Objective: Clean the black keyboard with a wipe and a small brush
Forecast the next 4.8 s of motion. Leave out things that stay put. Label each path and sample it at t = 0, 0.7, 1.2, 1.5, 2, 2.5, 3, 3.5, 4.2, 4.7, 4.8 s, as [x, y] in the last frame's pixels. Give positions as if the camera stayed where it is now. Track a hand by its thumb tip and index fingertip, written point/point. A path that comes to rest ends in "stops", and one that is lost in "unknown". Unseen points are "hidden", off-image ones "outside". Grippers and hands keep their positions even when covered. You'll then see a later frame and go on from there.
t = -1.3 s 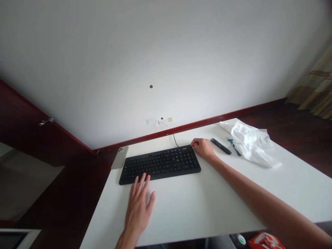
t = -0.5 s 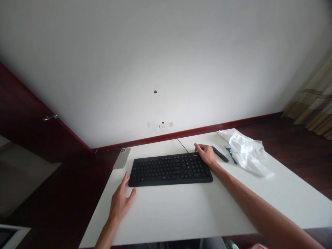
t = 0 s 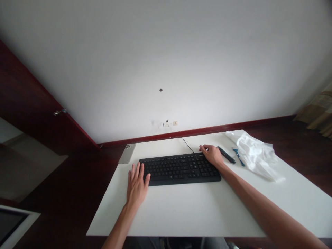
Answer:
white cleaning wipe: [265, 168] [265, 168] [265, 168] [259, 164] [213, 155] [185, 167] [159, 169] [191, 162] [172, 170] [180, 163] [170, 162]
left hand: [148, 175]/[143, 164] [178, 183]/[172, 166] [178, 191]/[181, 180] [132, 174]/[131, 167] [147, 183]/[138, 166] [147, 184]/[139, 167] [147, 183]/[138, 166] [146, 184]/[137, 166] [147, 184]/[137, 166] [146, 185]/[132, 165] [146, 185]/[132, 165]
right hand: [200, 147]/[200, 152] [200, 148]/[201, 153] [205, 148]/[206, 152] [250, 162]/[253, 159] [216, 163]/[216, 161] [180, 186]/[184, 170] [152, 191]/[159, 172] [188, 172]/[192, 160] [161, 185]/[165, 170] [166, 171]/[171, 160] [155, 171]/[161, 160]

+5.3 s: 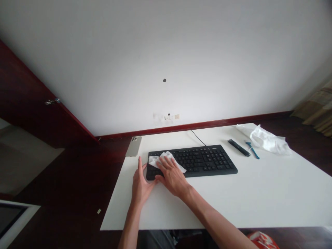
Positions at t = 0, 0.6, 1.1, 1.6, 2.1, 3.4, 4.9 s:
white cleaning wipe: [164, 160] [184, 159] [176, 161] [217, 151] [218, 149] [222, 154] [158, 155]
left hand: [157, 176]/[139, 157] [157, 178]/[141, 158] [156, 177]/[141, 158] [155, 177]/[143, 158] [155, 177]/[143, 158] [155, 177]/[145, 158] [140, 171]/[132, 160]
right hand: [157, 176]/[156, 162] [173, 172]/[174, 160] [169, 176]/[168, 163] [214, 161]/[214, 150] [210, 155]/[210, 146] [219, 164]/[221, 154] [142, 166]/[146, 163]

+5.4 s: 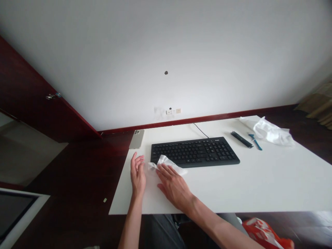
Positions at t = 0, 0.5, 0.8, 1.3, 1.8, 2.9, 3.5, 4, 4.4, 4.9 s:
white cleaning wipe: [167, 165] [217, 163] [177, 165] [243, 163] [233, 161] hidden [198, 158] [209, 157] [208, 154] [201, 151]
left hand: [140, 161]/[136, 153] [145, 161]/[140, 152] [143, 161]/[139, 153] [146, 161]/[141, 152] [146, 161]/[141, 153] [147, 161]/[142, 154] [147, 161]/[144, 154] stops
right hand: [158, 185]/[154, 172] [209, 179]/[207, 164] [167, 186]/[166, 169] [234, 175]/[234, 161] [220, 174]/[223, 160] unknown

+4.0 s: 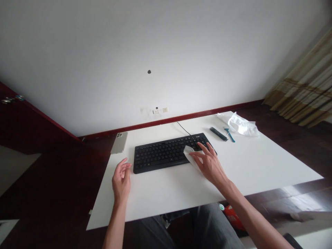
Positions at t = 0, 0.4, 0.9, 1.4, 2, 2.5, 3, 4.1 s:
white cleaning wipe: [191, 154] [190, 151] [183, 149] [183, 150] [187, 150] [194, 150] [163, 151] [179, 149]
right hand: [195, 156]/[191, 154] [191, 153]/[188, 152] [184, 153]/[180, 153] [184, 152]/[177, 153] [187, 152]/[182, 150] [197, 157]/[192, 153] [154, 169]/[154, 155] [178, 159]/[172, 154]

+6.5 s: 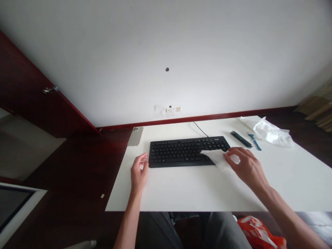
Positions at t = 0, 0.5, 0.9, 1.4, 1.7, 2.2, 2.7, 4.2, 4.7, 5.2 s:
white cleaning wipe: [218, 157] [221, 144] [184, 143] [153, 153] [164, 156] [209, 151] [195, 141] [191, 143] [224, 145] [214, 152]
right hand: [226, 154]/[228, 156] [224, 147]/[223, 148] [177, 153]/[178, 143] [145, 172]/[146, 160] [160, 175]/[159, 162] [212, 161]/[212, 151] [186, 151]/[191, 142] [197, 146]/[191, 148] [229, 148]/[223, 146] [214, 161]/[214, 158]

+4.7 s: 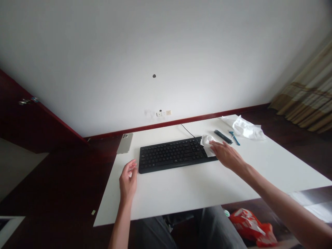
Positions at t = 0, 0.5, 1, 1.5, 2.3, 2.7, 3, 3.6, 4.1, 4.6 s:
white cleaning wipe: [208, 145] [200, 152] [200, 153] [206, 148] [202, 144] [202, 142] [206, 140] [201, 140] [198, 140] [190, 151]
left hand: [136, 167]/[135, 161] [140, 167]/[139, 159] [139, 167]/[139, 159] [139, 167]/[139, 159] [139, 167]/[139, 159] [139, 167]/[139, 159] [139, 167]/[139, 159] [142, 166]/[133, 155] stops
right hand: [212, 147]/[207, 145] [199, 160]/[200, 157] [200, 156]/[199, 149] [206, 146]/[203, 141] [202, 148]/[202, 139] [195, 141]/[203, 135] [194, 142]/[204, 136] [191, 146]/[200, 136] [180, 148]/[192, 137] [164, 153]/[176, 141]

